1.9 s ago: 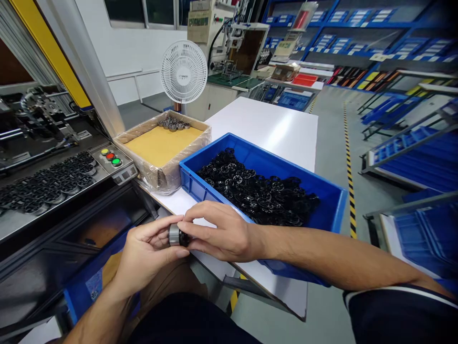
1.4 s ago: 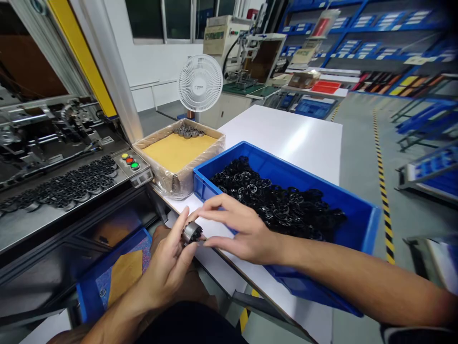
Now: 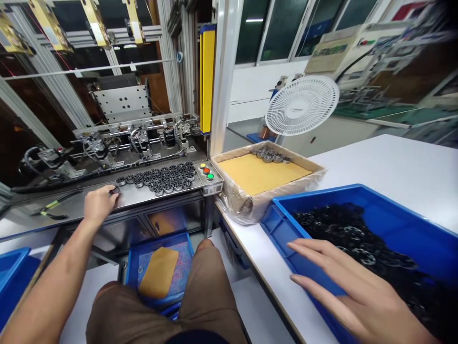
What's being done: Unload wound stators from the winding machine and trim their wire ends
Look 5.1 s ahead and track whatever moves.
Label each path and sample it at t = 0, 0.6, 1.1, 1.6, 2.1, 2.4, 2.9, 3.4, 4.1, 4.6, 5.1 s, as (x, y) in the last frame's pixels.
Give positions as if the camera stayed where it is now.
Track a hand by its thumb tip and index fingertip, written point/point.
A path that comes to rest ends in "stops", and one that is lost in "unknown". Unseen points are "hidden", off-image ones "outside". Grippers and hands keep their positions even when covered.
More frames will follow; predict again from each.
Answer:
unwound steel stator core: hidden hidden hidden (290, 151) (288, 242) (299, 273) (294, 273) (293, 272) (286, 270) (264, 243) (258, 247)
black plastic insulator cap: hidden hidden hidden hidden (328, 258) (320, 283) (310, 283) (306, 284) (296, 280) (262, 248) (264, 251)
right hand: (300, 273)/(288, 249) (350, 271)/(323, 255) (371, 261)/(351, 259) (350, 247)/(336, 245) (337, 258)/(335, 250) (325, 291)/(325, 278) (322, 297)/(313, 283) (322, 300)/(308, 283) (302, 288)/(297, 264) (327, 235)/(329, 229) (339, 223)/(332, 218)

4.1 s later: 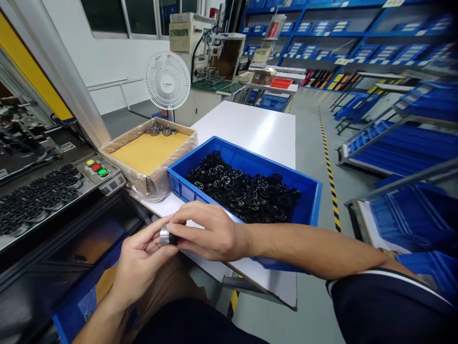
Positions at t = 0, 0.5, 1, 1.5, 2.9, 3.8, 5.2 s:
unwound steel stator core: (165, 236) (155, 222) (145, 231) (124, 281) hidden outside hidden
black plastic insulator cap: (173, 238) (154, 227) (151, 231) hidden hidden hidden hidden
black plastic insulator cap: hidden hidden (203, 170) (134, 281) hidden hidden hidden
left hand: (178, 244)/(174, 216) (163, 228)/(162, 210) (151, 239)/(150, 215) (149, 296)/(131, 256) unknown
right hand: (175, 243)/(168, 227) (207, 183)/(208, 178) (203, 174)/(200, 172) (138, 270)/(128, 275) unknown

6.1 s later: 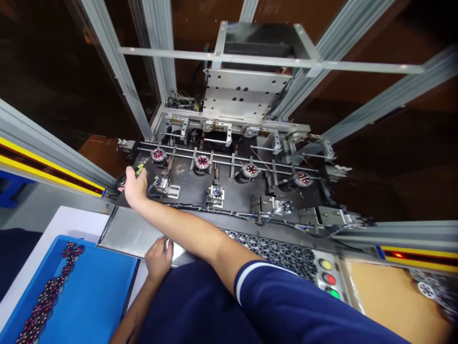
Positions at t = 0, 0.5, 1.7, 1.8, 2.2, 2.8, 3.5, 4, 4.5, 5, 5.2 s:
green and black wire cutters: (137, 172) (142, 170) (183, 176) (184, 174) (185, 172) (228, 203) (242, 187) (244, 214) (302, 199) (299, 196) (308, 206)
right hand: (127, 168)/(133, 168) (132, 165)/(135, 165) (186, 170)/(187, 172) (186, 169)/(188, 172) (189, 170)/(190, 170) (252, 207)/(236, 192) (257, 183)/(251, 185) (276, 217)/(258, 206) (324, 196)/(314, 195) (321, 192)/(312, 191) (350, 208)/(330, 203)

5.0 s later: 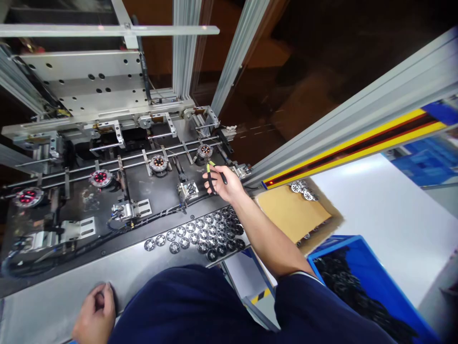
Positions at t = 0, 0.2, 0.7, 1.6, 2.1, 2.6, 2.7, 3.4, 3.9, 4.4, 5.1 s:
green and black wire cutters: (210, 171) (214, 180) (115, 285) (124, 281) stops
red wire-wound stator: (27, 197) (27, 197) (27, 197) (27, 197) (40, 205) (41, 203) (39, 202) outside (69, 325) (67, 312) (67, 312)
red wire-wound stator: (100, 178) (100, 178) (100, 178) (100, 178) (105, 185) (106, 184) (105, 183) (97, 182) (87, 312) (84, 303) (84, 303)
left hand: (106, 288)/(102, 285) (107, 287)/(103, 286) (112, 295)/(130, 303) (16, 225)/(8, 211) (42, 213)/(41, 202) (41, 209)/(42, 199) (41, 209)/(42, 199) (0, 241)/outside (83, 315)/(77, 307) (75, 237)/(71, 217) (156, 171)/(158, 160)
right hand: (213, 167)/(208, 168) (221, 179)/(212, 179) (109, 316)/(114, 275) (100, 191)/(93, 184) (110, 193)/(105, 189) (109, 193)/(103, 188) (106, 194)/(102, 189) (93, 191)/(94, 194) (84, 332)/(82, 326) (194, 161)/(190, 156) (201, 155)/(198, 149)

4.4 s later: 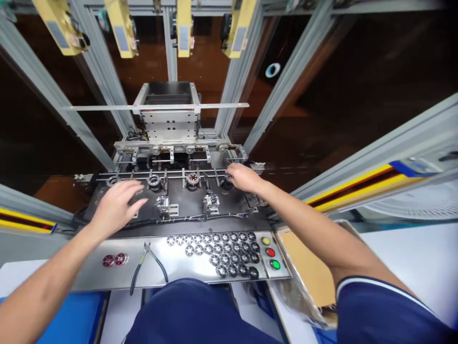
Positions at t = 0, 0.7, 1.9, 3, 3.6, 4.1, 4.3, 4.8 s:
copper wire-wound stator: (193, 177) (194, 177) (185, 190) (129, 231) (102, 285) (105, 276) stops
copper wire-wound stator: (230, 176) (231, 178) hidden (234, 180) (199, 193) (119, 275) stops
unwound steel stator core: (171, 241) (171, 241) (171, 241) (171, 241) (171, 241) (171, 241) (172, 242) (163, 257)
left hand: (144, 201)/(144, 190) (192, 181)/(195, 175) (183, 199)/(181, 192) (134, 242)/(112, 233) (109, 284)/(98, 282) (102, 292)/(87, 286) (100, 300)/(80, 293) (130, 283)/(127, 269)

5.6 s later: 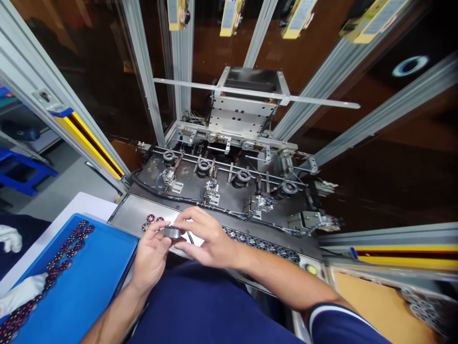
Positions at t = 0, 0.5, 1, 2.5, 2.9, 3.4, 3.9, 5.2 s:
unwound steel stator core: (172, 232) (176, 243) (169, 153) (168, 155) (172, 153) stops
unwound steel stator core: (222, 240) (222, 240) (222, 240) (222, 240) (222, 240) (221, 245) (187, 229) (205, 160)
left hand: (169, 238)/(169, 225) (171, 251)/(174, 231) (144, 220)/(138, 212) (144, 220)/(134, 211) (157, 226)/(143, 210) (192, 237)/(189, 224) (180, 225)/(187, 215) (202, 234)/(210, 226)
right hand: (176, 243)/(169, 232) (181, 246)/(177, 250) (168, 154)/(168, 158) (176, 162)/(169, 158) (207, 197)/(197, 190) (218, 249)/(217, 248) (184, 237)/(178, 224) (206, 160)/(204, 164)

